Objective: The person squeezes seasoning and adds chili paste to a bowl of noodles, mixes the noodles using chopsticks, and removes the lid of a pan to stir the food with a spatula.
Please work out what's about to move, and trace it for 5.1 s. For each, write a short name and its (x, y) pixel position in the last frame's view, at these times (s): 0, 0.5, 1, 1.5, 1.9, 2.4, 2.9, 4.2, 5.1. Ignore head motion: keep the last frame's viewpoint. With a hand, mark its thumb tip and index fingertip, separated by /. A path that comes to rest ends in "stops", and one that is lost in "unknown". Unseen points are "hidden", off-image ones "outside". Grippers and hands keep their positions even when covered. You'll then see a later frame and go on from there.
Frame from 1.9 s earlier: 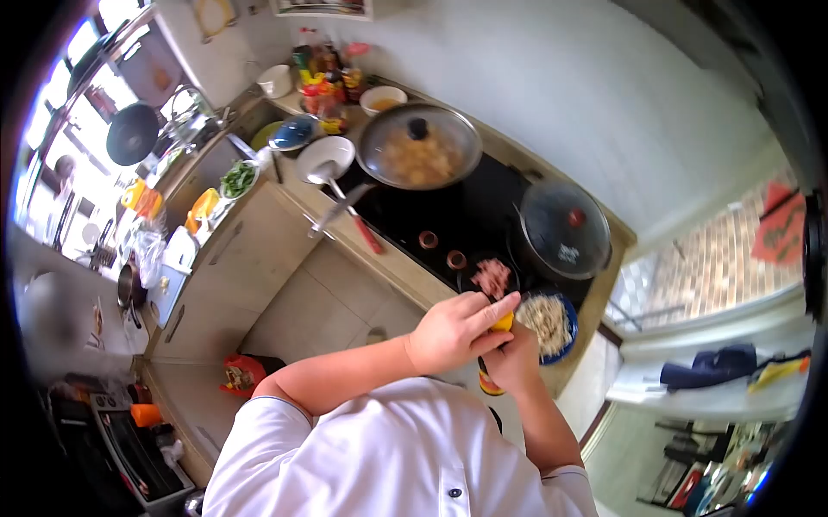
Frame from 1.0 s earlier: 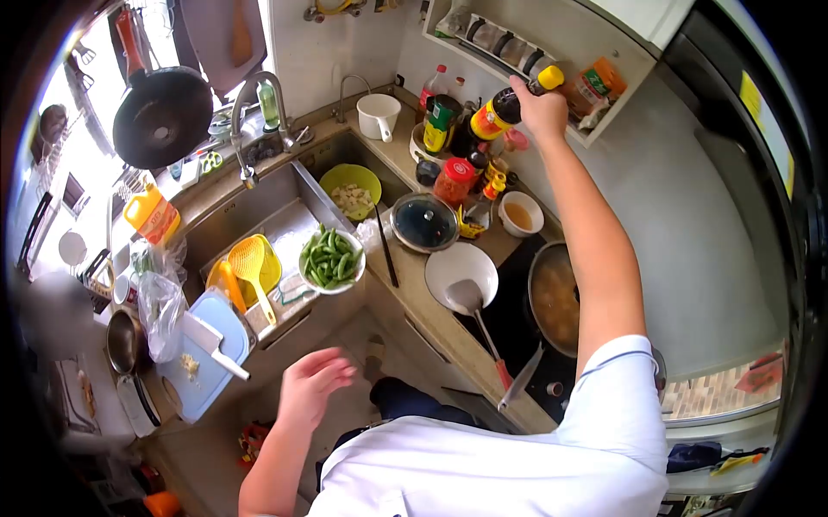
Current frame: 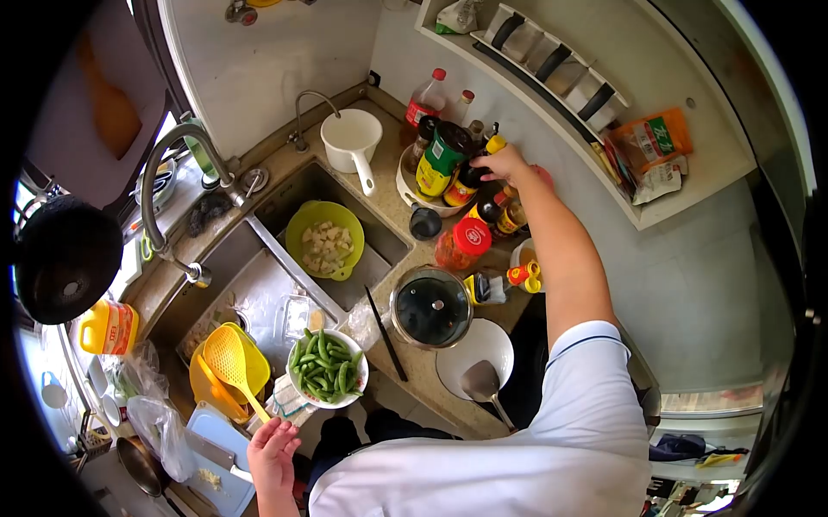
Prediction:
green and yellow squeeze bottle: (441, 160) (439, 166) (457, 176) (546, 508) outside outside (641, 511) (654, 473) (654, 478)
left hand: (282, 431)/(277, 421) (280, 419)/(280, 410) (319, 392)/(326, 383) outside/(476, 502) outside outside (612, 475)/(615, 473) (606, 486)/(608, 484) (602, 487)/(604, 485)
right hand: (472, 162)/(475, 153) (437, 147)/(465, 122) (487, 162)/(511, 147) (623, 498)/(614, 481) outside outside (638, 507)/(641, 503) (643, 475)/(646, 471) (644, 478)/(647, 475)

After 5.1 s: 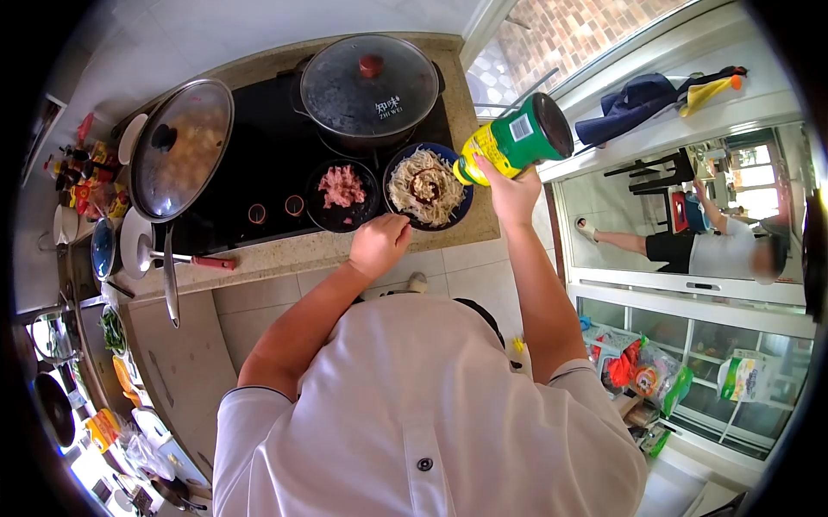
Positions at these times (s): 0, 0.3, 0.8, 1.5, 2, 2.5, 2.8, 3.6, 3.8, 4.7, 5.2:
green and yellow squeeze bottle: (512, 142) (525, 170) (494, 213) (55, 271) (42, 225) (65, 187) stops
clear oil bottle with red neck and yellow cap: (105, 198) (105, 198) (105, 198) (105, 198) (105, 198) (105, 198) (105, 198) (103, 200) (92, 185) (483, 263) (474, 246)
left hand: (406, 228)/(406, 223) (402, 210)/(402, 194) (379, 222)/(391, 194) unknown
right hand: (481, 158)/(495, 148) (500, 170)/(513, 162) (497, 216)/(485, 195) (56, 312)/(42, 284) (74, 284)/(65, 254) (88, 271)/(85, 250) (82, 261)/(81, 241) (78, 202)/(86, 194) (66, 181)/(73, 176) (452, 238)/(468, 230) (441, 232)/(454, 223)

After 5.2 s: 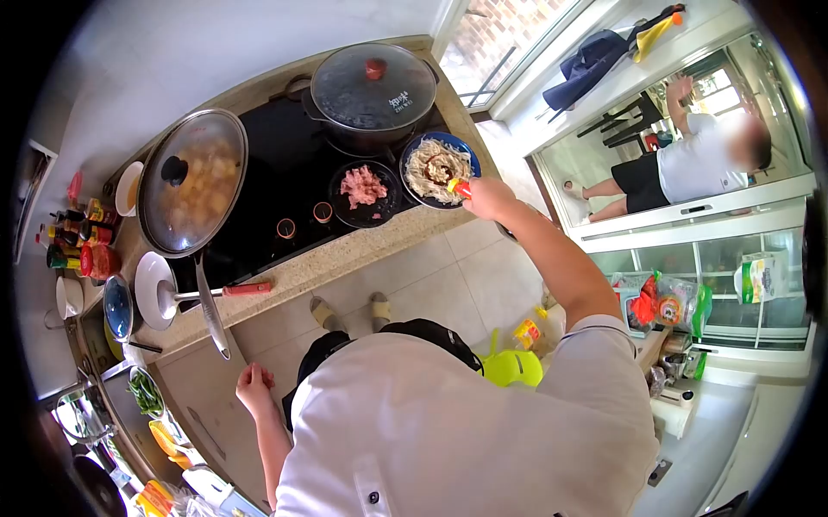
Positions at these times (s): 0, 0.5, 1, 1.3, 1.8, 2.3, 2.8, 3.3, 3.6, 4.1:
clear oil bottle with red neck and yellow cap: (494, 213) (483, 199) (497, 185) (506, 214) (499, 220) (497, 213) (495, 212) (494, 209) (493, 208) (498, 216)
right hand: (467, 204)/(475, 194) (455, 194)/(463, 184) (467, 175)/(477, 169) (479, 198)/(486, 190) (469, 200)/(477, 191) (465, 197)/(475, 190) (463, 196)/(472, 189) (461, 195)/(472, 188) (461, 193)/(471, 185) (474, 175)/(478, 172)

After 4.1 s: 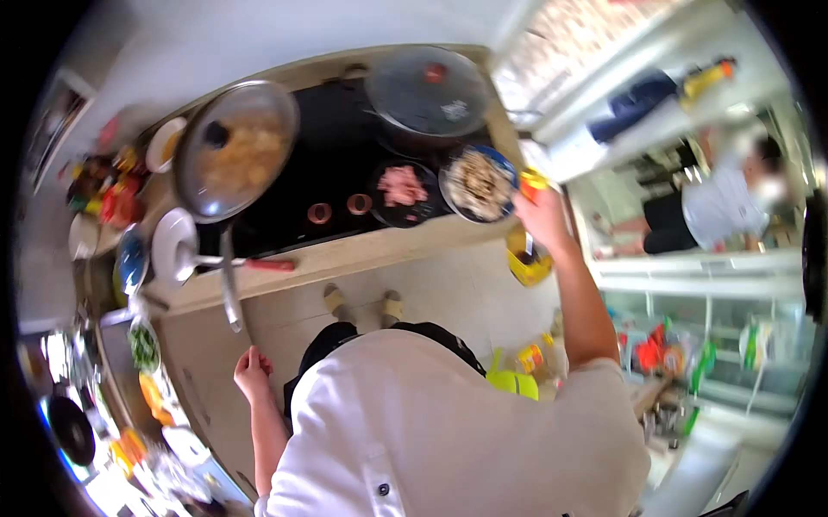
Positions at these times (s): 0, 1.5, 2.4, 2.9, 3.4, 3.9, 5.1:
clear oil bottle with red neck and yellow cap: (529, 239) (141, 188) stops
left hand: (255, 345)/(259, 348) (114, 317)/(113, 305) (452, 141)/(463, 119) (477, 191)/(475, 190) (526, 175)/(532, 191) (153, 360)/(173, 354) (143, 341)/(153, 345)
right hand: (515, 196)/(519, 194) (105, 188)/(116, 179) (534, 260)/(545, 258) (526, 262)/(530, 258) (529, 186)/(532, 154) (226, 274)/(225, 264) (149, 313)/(151, 305)

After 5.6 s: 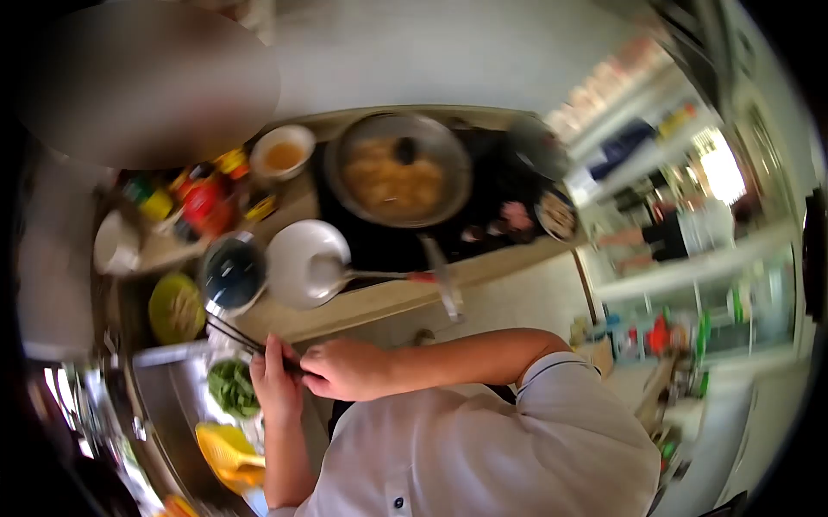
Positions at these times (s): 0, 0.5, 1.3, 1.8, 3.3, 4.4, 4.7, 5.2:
pair of black chopsticks: (256, 346) (616, 268) (596, 219) (595, 210) (608, 207) (606, 204) (602, 213) (609, 205)
left hand: (268, 338)/(284, 351) (593, 248)/(601, 272) (562, 237)/(562, 246) (559, 240)/(558, 246) (558, 250)/(559, 255) stops
right hand: (308, 385)/(322, 375) (621, 273)/(622, 267) (604, 213)/(597, 215) (605, 205)/(602, 208) (616, 201)/(610, 204) (615, 198)/(612, 201) (606, 205)/(600, 207) (617, 197)/(613, 201)

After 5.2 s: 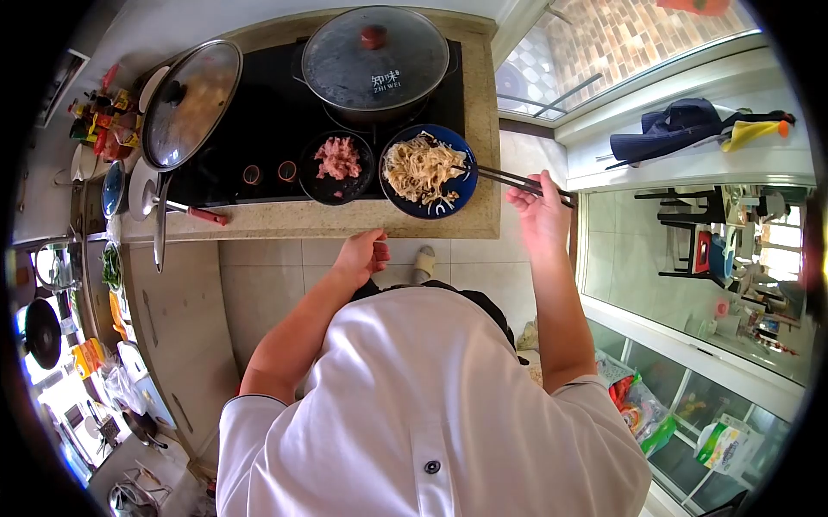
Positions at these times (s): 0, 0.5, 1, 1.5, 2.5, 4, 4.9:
pair of black chopsticks: (520, 182) (502, 183) (507, 174) (508, 183) (506, 172) (505, 189) (516, 174)
right hand: (547, 175)/(533, 179) (517, 168)/(508, 169) (531, 164)/(519, 173) (519, 168)/(509, 171) (533, 164)/(520, 171) (530, 174)/(516, 183) (546, 164)/(532, 170)

